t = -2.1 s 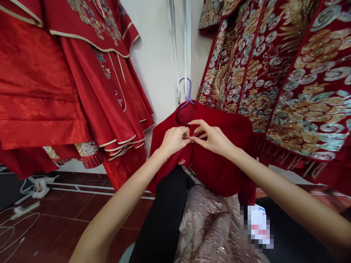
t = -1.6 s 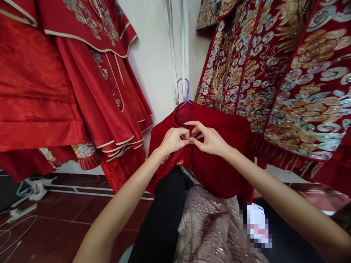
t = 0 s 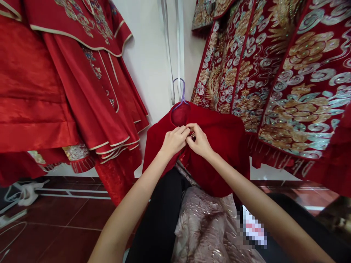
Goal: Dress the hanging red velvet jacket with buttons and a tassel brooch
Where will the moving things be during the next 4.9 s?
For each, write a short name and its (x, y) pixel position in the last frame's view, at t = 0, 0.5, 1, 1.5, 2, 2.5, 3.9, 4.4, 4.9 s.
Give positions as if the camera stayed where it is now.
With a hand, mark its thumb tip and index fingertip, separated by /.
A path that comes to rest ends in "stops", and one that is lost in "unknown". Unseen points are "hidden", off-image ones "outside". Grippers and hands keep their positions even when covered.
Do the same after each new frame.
left hand: (185, 136)/(188, 135) (188, 150)/(187, 143) (183, 151)/(186, 151) (167, 153)/(166, 150) (165, 155)/(164, 154) (162, 154)/(164, 152) (168, 153)/(169, 152) (156, 163)/(160, 164) (161, 177)/(161, 172)
right hand: (189, 137)/(186, 128) (189, 162)/(190, 157) (186, 164)/(192, 158) (182, 172)/(188, 162) (173, 163)/(175, 157) (171, 154)/(169, 150) (171, 151)/(170, 149) (191, 169)/(190, 166) (185, 172)/(184, 170)

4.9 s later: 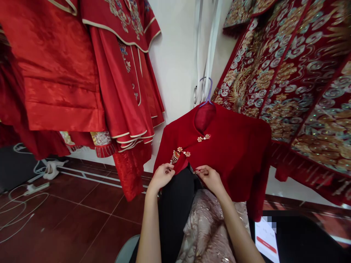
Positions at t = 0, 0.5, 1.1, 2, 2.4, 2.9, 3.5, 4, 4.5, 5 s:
left hand: (175, 172)/(175, 168) (192, 160)/(192, 156) (197, 166)/(195, 159) (200, 166)/(199, 163) (199, 167)/(201, 164) (193, 163)/(192, 160) (199, 173)/(200, 169) (199, 172)/(201, 169) (200, 169)/(199, 168) (198, 169)/(198, 168)
right hand: (198, 172)/(197, 170) (210, 162)/(206, 157) (203, 164)/(199, 160) (203, 164)/(201, 160) (204, 163)/(201, 161) (210, 178)/(208, 171) (205, 175)/(205, 172) (205, 169)/(208, 170) (205, 169)/(208, 168) (203, 171)/(204, 170)

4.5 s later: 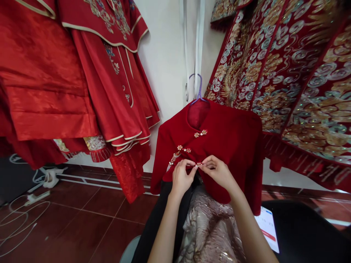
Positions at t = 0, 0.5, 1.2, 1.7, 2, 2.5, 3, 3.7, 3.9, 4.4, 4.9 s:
left hand: (196, 166)/(195, 165) (194, 166)/(194, 165) (196, 167)/(197, 166) (196, 168)/(196, 167) (183, 149)/(184, 150) (184, 150)/(186, 148) (181, 149)/(184, 148) (182, 149)/(184, 148) stops
right hand: (200, 165)/(204, 164) (198, 168)/(200, 167) (200, 167)/(201, 164) (198, 168)/(199, 165) (207, 165)/(207, 164) (210, 163)/(211, 163) (208, 164)/(208, 164) (205, 166)/(206, 166) (206, 166)/(206, 166) (205, 167)/(206, 167) (201, 170)/(202, 170)

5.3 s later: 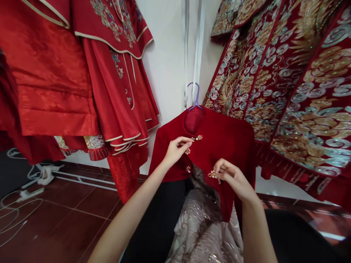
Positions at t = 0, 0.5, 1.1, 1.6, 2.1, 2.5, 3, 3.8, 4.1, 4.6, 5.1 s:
red velvet jacket: (206, 150) (208, 151) (208, 152) (208, 151) (207, 152) (211, 130) (209, 127) (160, 171) stops
pink brocade sleeveless dress: (205, 225) (205, 225) (205, 225) (205, 225) (205, 225) (205, 225) (205, 225) (210, 198) (207, 199) (209, 207) (209, 201)
left hand: (190, 144)/(192, 143) (201, 140)/(198, 137) (198, 141)/(198, 141) (200, 140)/(198, 140) (194, 147)/(190, 144) (176, 138)/(165, 129) (175, 123)/(169, 129) (163, 129)/(163, 132) (157, 142)/(160, 139) (165, 127)/(168, 136) unknown
right hand: (215, 172)/(217, 173) (226, 179)/(229, 180) (225, 178)/(228, 179) (215, 180)/(216, 179) (185, 137)/(198, 131) (213, 141)/(224, 135) (235, 117)/(239, 126) (245, 129)/(245, 117) (246, 142)/(241, 131) (245, 152)/(242, 149) (254, 143)/(259, 135)

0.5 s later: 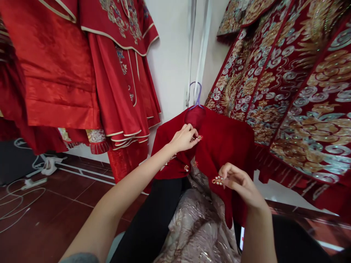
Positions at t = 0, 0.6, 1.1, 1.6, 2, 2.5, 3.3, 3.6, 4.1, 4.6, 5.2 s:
red velvet jacket: (206, 150) (206, 152) (207, 151) (205, 152) (210, 130) (209, 127) (158, 167) stops
pink brocade sleeveless dress: (202, 224) (202, 224) (202, 224) (202, 224) (202, 224) (202, 224) (204, 197) (201, 197) (203, 206) (204, 199) (203, 202)
left hand: (200, 140)/(197, 137) (197, 141)/(197, 140) (199, 139)/(196, 139) (193, 146)/(189, 143) (176, 137)/(165, 127) (175, 122)/(170, 127) (164, 127)/(164, 130) (156, 140)/(160, 136) (165, 125)/(168, 134) unknown
right hand: (221, 179)/(224, 180) (220, 178)/(224, 179) (211, 179)/(212, 178) (183, 136)/(197, 131) (212, 141)/(223, 136) (235, 118)/(240, 127) (245, 131)/(246, 119) (245, 143)/(241, 133) (243, 154)/(240, 150) (252, 145)/(259, 137) (266, 147)/(273, 134)

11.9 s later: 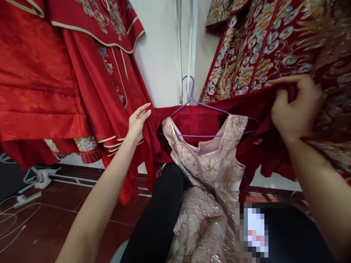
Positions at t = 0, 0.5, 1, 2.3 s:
red velvet jacket: (202, 123) (203, 123) (206, 138) (202, 147)
left hand: (153, 112)/(151, 105) (169, 130)/(166, 129) (168, 133)/(164, 134) (186, 137)/(184, 135)
right hand: (280, 93)/(270, 85) (251, 138)/(250, 130) (196, 147)/(197, 148) (194, 136)/(192, 134)

